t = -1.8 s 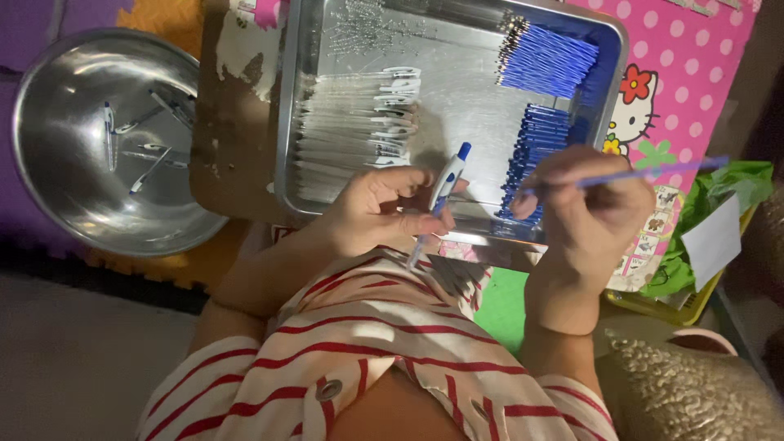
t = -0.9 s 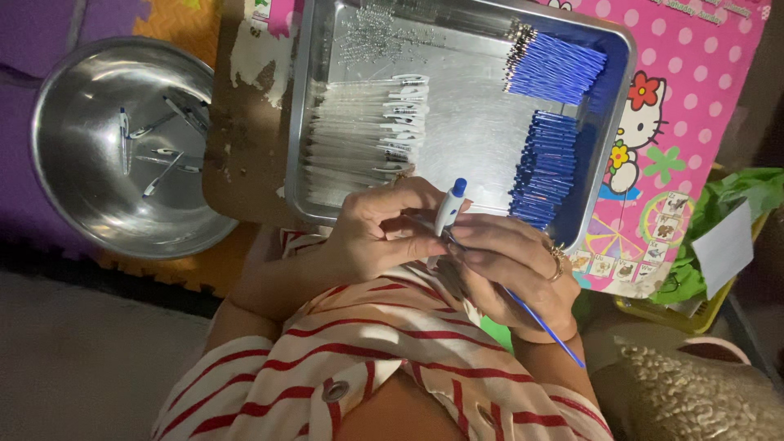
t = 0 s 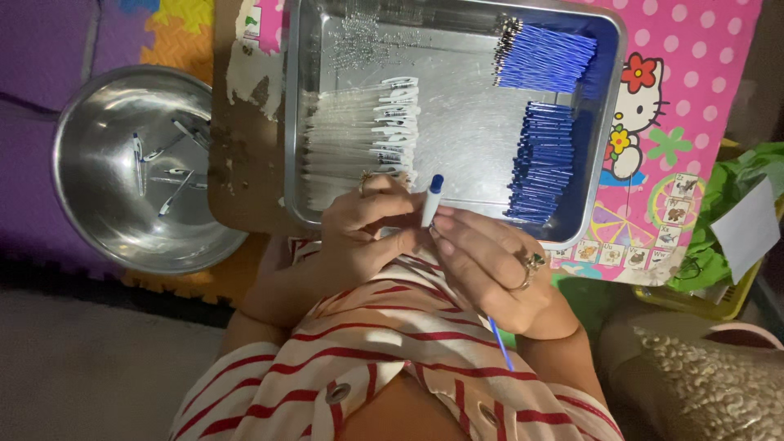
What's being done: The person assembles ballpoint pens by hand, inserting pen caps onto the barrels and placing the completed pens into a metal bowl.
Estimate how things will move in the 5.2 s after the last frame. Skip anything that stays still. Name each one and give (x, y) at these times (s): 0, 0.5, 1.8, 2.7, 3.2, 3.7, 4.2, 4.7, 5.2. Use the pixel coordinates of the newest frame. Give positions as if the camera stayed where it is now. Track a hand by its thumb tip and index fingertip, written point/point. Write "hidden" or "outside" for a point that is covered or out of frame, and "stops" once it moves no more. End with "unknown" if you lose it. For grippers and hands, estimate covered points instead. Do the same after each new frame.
blue ink refill: (491, 322) (539, 187) (623, 164) (555, 204) (529, 169) (513, 161) (499, 176) (494, 212) (578, 101)
clear pen barrel with white clip: (429, 214) (440, 227) (392, 130) (439, 177) (436, 119) (353, 74) (397, 156) (396, 149) (401, 132)
blue pen plunger cap: (436, 184) (482, 178) (574, 138) hidden hidden hidden hidden hidden hidden
blue ink refill: hidden (428, 243) hidden hidden hidden (462, 126) (439, 158) (440, 155) (443, 137)
left hand: (426, 235)/(422, 202) (443, 244)/(443, 209) (395, 164)/(401, 152) (439, 197)/(449, 202) (428, 166)/(433, 79) (338, 58)/(355, 53) (406, 162)/(416, 162) (397, 151)/(394, 157) (395, 133)/(389, 141)
right hand: (438, 253)/(434, 248) (528, 179)/(490, 162) (576, 146)/(583, 133) (506, 203)/(508, 151) (492, 135)/(488, 124) (485, 142)/(480, 133) (457, 163)/(455, 154) (474, 169)/(457, 149) (490, 140)/(493, 142)

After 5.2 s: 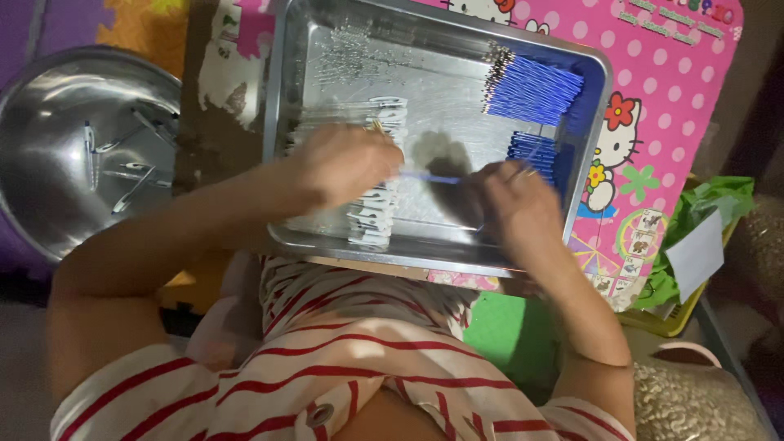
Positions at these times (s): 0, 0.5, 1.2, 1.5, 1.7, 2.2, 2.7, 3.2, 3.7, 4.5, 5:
blue ink refill: (564, 157) (639, 62) (557, 135) (448, 226) (434, 248) (414, 251) (463, 233) (497, 220) (467, 281) (639, 244) (560, 302)
clear pen barrel with white clip: (390, 170) (369, 145) (325, 90) (372, 184) (343, 225) (360, 257) hidden hidden hidden hidden hidden
clear pen barrel with white clip: hidden hidden hidden hidden hidden hidden hidden hidden (237, 221) (423, 239) (444, 271)
blue pen plunger cap: hidden hidden hidden hidden hidden hidden hidden hidden (344, 248) (465, 191) (477, 196)
blue ink refill: hidden hidden hidden hidden hidden hidden hidden hidden (243, 223) (364, 271) (433, 298)
left hand: (384, 172)/(377, 178) (331, 37)/(323, 60) (317, 21)/(353, 73) (317, 164)/(345, 129) (318, 222)/(315, 219) (254, 200)/(241, 224) (178, 189)/(167, 177) (175, 184)/(175, 189) (135, 217)/(190, 207) (418, 251)/(441, 222) (436, 271)/(466, 265)
right hand: (478, 183)/(480, 185) (577, 71)/(578, 78) (563, 132)/(536, 114) (401, 211)/(407, 190) (399, 242)/(399, 222) (381, 248)/(377, 245) (535, 229)/(471, 250) (490, 202)/(483, 227) (430, 285)/(427, 276) (594, 259)/(571, 251) (493, 287)/(522, 289)

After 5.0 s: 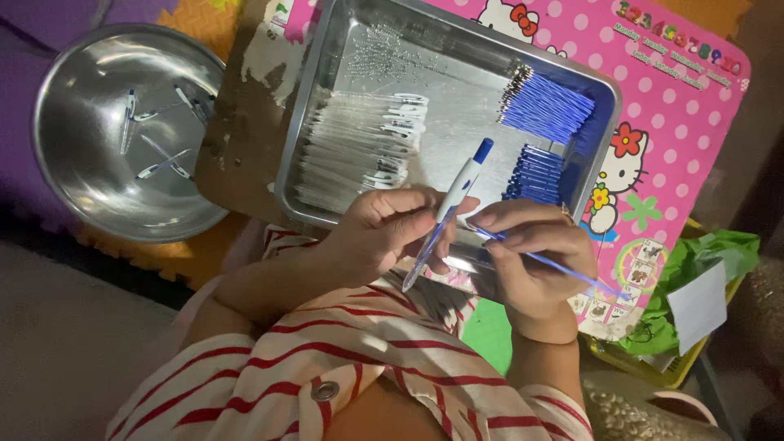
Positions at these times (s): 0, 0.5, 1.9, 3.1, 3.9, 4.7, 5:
blue ink refill: (551, 262) (539, 283) (533, 285) (576, 243) (685, 276) (540, 273) (526, 268)
clear pen barrel with white clip: (443, 220) (452, 223) (455, 222) (474, 240) (434, 243) (435, 212) (445, 233)
blue pen plunger cap: (484, 149) (492, 164) (506, 162) (532, 213) (629, 211) hidden hidden
left hand: (436, 215)/(465, 220) (443, 223)/(471, 220) (442, 227)/(466, 209) (465, 257)/(485, 241) (433, 260)/(449, 239) (434, 231)/(446, 212) (446, 246)/(463, 226)
right hand: (489, 243)/(516, 249) (472, 243)/(496, 259) (468, 242)/(489, 260) (539, 208)/(524, 206) (684, 205)/(661, 196) (538, 246)/(547, 233) (473, 237)/(484, 224)

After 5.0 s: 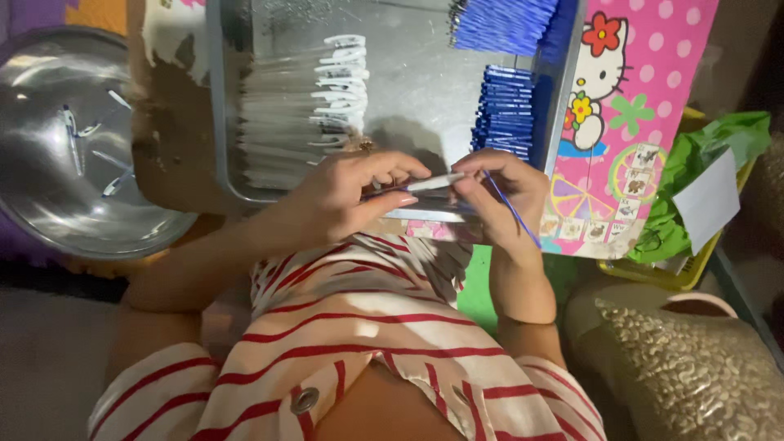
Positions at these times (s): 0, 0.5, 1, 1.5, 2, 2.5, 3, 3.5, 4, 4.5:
blue ink refill: (508, 206) (492, 190) (500, 196) (476, 172) (539, 42) (503, 105) (381, 195) (355, 207) (402, 201) (431, 187)
clear pen barrel with white clip: (410, 187) (373, 121) (321, 106) (266, 76) outside outside (271, 88) (322, 186) hidden hidden
blue ink refill: hidden (439, 154) (433, 156) (437, 113) hidden hidden hidden hidden hidden hidden
left hand: (410, 203)/(424, 176) (363, 118)/(369, 102) (346, 124)/(360, 128) (332, 95)/(360, 82) outside/(288, 2) outside (236, 62)/(257, 44) (114, 176)/(114, 172) (136, 176)/(112, 160) (163, 172)/(167, 166)
right hand: (445, 185)/(455, 167) (446, 164)/(442, 147) (463, 166)/(459, 155) (476, 116)/(478, 145) outside (468, 43)/(465, 40) (326, 129)/(330, 116) (328, 177)/(329, 175) (380, 165)/(388, 151) (411, 150)/(414, 144)

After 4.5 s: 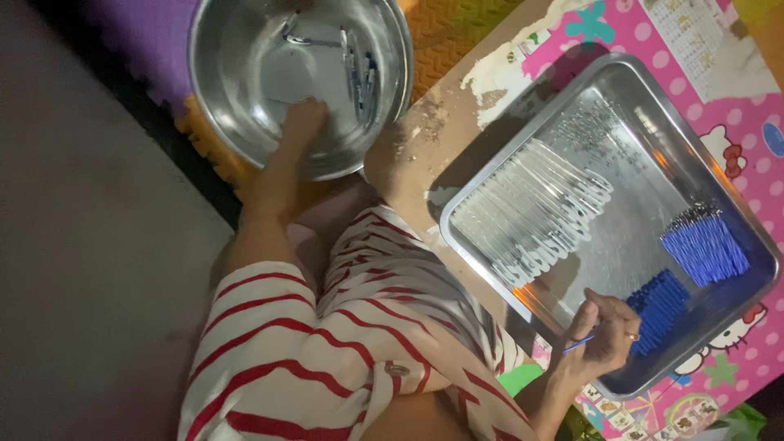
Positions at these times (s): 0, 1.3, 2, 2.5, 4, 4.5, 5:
blue ink refill: (582, 341) (683, 382) outside outside outside outside outside
clear pen barrel with white clip: hidden (336, 30) (645, 296) (656, 357) (643, 381) (644, 382) (636, 366)
blue pen plunger cap: hidden hidden (673, 368) hidden (713, 373) (698, 361) (684, 331)
blue ink refill: hidden hidden (622, 274) (637, 344) hidden hidden hidden
clear pen with white clip and blue cap: hidden (353, 80) (337, 125) stops
left hand: (313, 116)/(318, 113) (351, 45)/(356, 36) (644, 310)/(645, 289) (357, 69)/(350, 70) (632, 387)/(662, 364) (625, 385)/(653, 355) (616, 368)/(637, 340)
right hand: (592, 305)/(585, 296) (648, 357)/(647, 348) (668, 408)/(671, 403) (717, 415)/(716, 409) (671, 407)/(688, 419) (659, 413)/(674, 426) (652, 411)/(660, 412)

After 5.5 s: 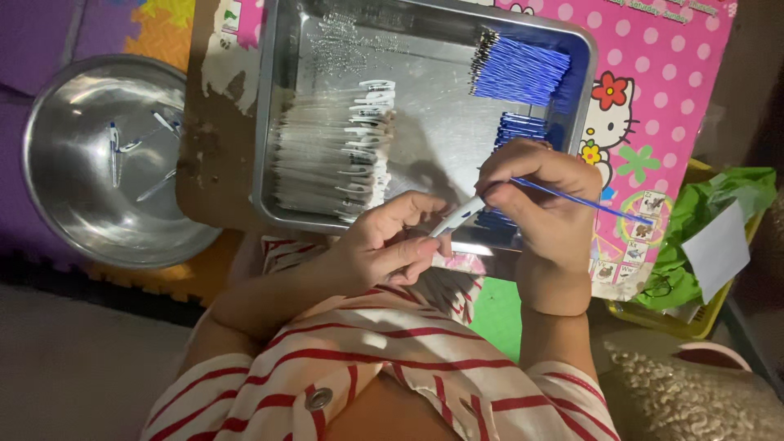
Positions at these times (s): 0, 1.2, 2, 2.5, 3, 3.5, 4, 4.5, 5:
blue ink refill: (576, 200) (543, 221) (487, 203) (482, 213) (501, 213) (449, 197) (422, 116) hidden hidden
clear pen barrel with white clip: (437, 230) (390, 208) (389, 178) (366, 157) (312, 107) (314, 116) (232, 123) (277, 146) (312, 148)
blue ink refill: hidden hidden (386, 178) (439, 186) (451, 180) (430, 138) (425, 45) hidden hidden
left hand: (433, 243)/(455, 209) (384, 217)/(409, 184) (371, 200)/(408, 174) (374, 160)/(392, 153) (321, 105)/(349, 111) (338, 108)/(353, 108) (261, 113)/(273, 111) (255, 126)/(302, 111) (302, 133)/(322, 107)
right hand: (480, 194)/(488, 186) (543, 179)/(544, 175) (449, 183)/(447, 173) (439, 192)/(438, 185) (465, 187)/(462, 184) (426, 186)/(422, 166) (424, 87)/(425, 77) (503, 44)/(494, 8) (553, 77)/(547, 79)

